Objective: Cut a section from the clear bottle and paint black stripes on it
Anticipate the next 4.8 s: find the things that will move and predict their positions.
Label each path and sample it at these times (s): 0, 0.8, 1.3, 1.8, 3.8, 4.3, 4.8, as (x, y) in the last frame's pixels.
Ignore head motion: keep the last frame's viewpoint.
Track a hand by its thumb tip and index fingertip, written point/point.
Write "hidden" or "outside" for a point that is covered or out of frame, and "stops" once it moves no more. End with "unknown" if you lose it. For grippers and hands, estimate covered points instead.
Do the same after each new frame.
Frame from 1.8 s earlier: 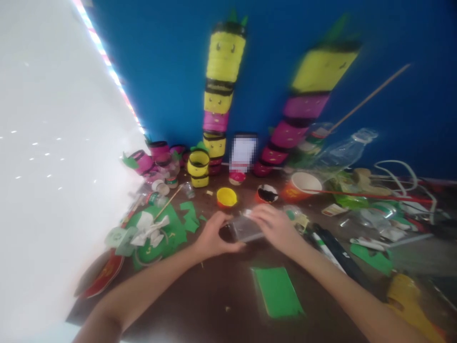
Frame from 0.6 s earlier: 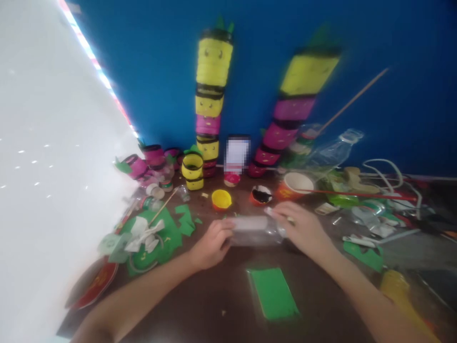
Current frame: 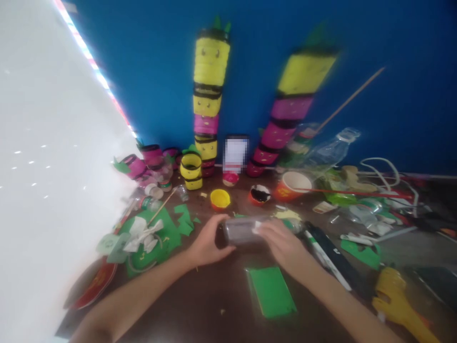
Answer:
clear plastic bottle: (247, 231) (241, 231) (251, 230) (253, 229) (255, 225) stops
white label strip: (256, 227) (240, 214) (266, 216) hidden (325, 212) (311, 204) (311, 204)
right hand: (275, 232)/(258, 234) (245, 221)/(237, 227) (275, 216)/(268, 220) unknown

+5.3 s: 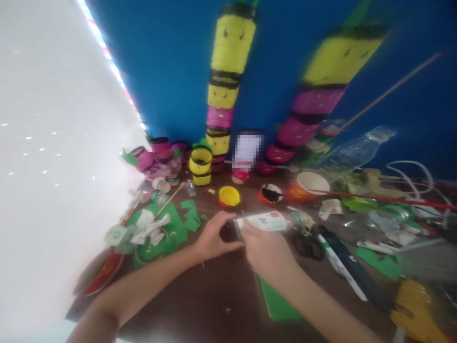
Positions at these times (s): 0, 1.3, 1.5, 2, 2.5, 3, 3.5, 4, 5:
white label with colorful print: (264, 222) (260, 221) (262, 220) (253, 224) (255, 223) (259, 220) (259, 217) (261, 217) (244, 222)
right hand: (251, 239)/(241, 229) (243, 230)/(245, 234) (245, 230)/(244, 234) (249, 225)/(251, 227) (243, 233)/(250, 231) (247, 227)/(249, 233) (240, 229)/(247, 233) (248, 228)/(250, 239) (247, 220)/(252, 231)

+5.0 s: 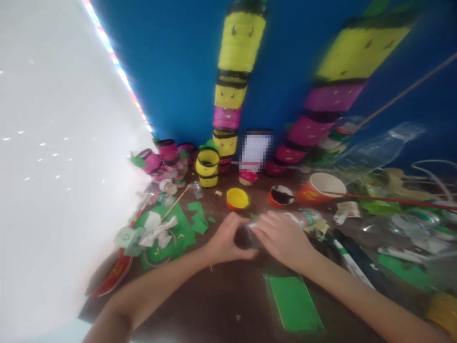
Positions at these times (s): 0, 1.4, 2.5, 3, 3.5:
clear plastic bottle: (276, 227) (277, 244) (275, 237) (270, 230) (273, 234)
white label with colorful print: (254, 227) (322, 234) hidden (290, 233) (290, 239)
left hand: (256, 256)/(252, 223) (258, 267)/(256, 233) (259, 260)/(247, 234) (257, 254)/(245, 231) (254, 254)/(245, 231)
right hand: (257, 224)/(263, 235) (353, 227)/(358, 238) unknown

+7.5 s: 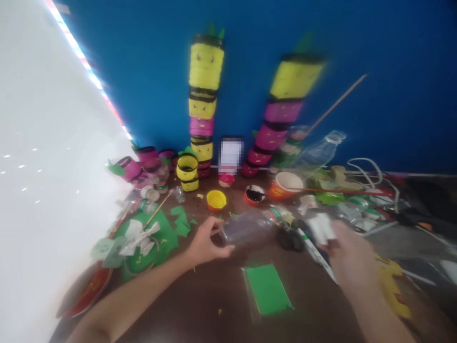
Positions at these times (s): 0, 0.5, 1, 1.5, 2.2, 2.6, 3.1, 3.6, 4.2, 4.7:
white label with colorful print: (321, 228) (247, 237) (233, 241) (273, 218) (241, 236) (233, 270) (238, 251) (258, 229) stops
left hand: (232, 249)/(223, 228) (233, 249)/(225, 226) (231, 247)/(224, 224) (231, 240)/(223, 225) (231, 236)/(226, 228) (230, 235)/(223, 227) (233, 239)/(225, 230) stops
right hand: (319, 220)/(311, 232) (266, 227)/(260, 234) (248, 231)/(248, 241) (268, 220)/(263, 228) (251, 232)/(252, 245) (246, 263)/(247, 270) (237, 263)/(241, 266) (264, 226)/(268, 222) (285, 238)/(266, 224) (263, 237)/(264, 236)

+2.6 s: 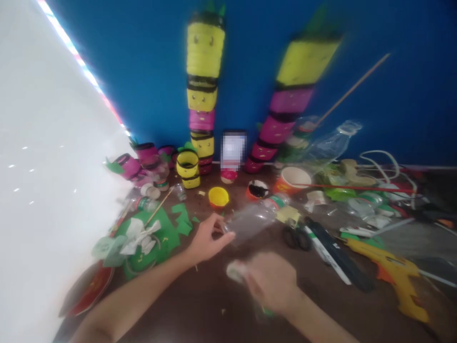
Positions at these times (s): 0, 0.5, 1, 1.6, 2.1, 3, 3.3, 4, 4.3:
clear plastic bottle: (253, 219) (254, 224) (250, 227) (248, 230) (248, 230) (251, 232) stops
white label with colorful print: (236, 272) (241, 251) (263, 228) (264, 230) (266, 229) (276, 224) (245, 248) (304, 227) (337, 234)
left hand: (232, 234)/(226, 226) (236, 239)/(228, 230) (234, 239)/(228, 228) (233, 240)/(228, 230) (233, 241)/(229, 229) (231, 232)/(225, 228) (229, 229)/(223, 232) (227, 237)/(223, 227) (228, 247)/(227, 221)
right hand: (250, 266)/(251, 272) (240, 264)/(244, 267) (269, 225)/(273, 221) (291, 238)/(271, 223) (267, 237)/(269, 236) (293, 231)/(281, 221) (267, 254)/(246, 245) (309, 232)/(299, 225) (345, 235)/(349, 231)

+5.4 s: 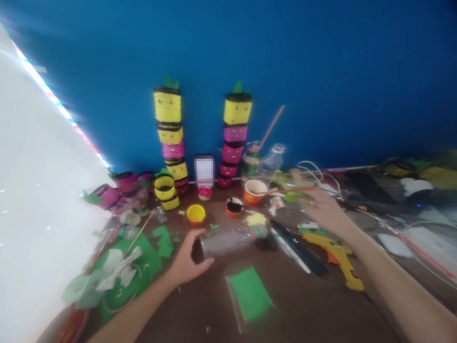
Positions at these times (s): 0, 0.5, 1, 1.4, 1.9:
black utility knife: (300, 249) (298, 251) (318, 260) (272, 263) (268, 262)
left hand: (208, 258)/(204, 232) (210, 256)/(203, 230) (211, 258)/(203, 231) (216, 264)/(206, 236) (217, 267)/(207, 238)

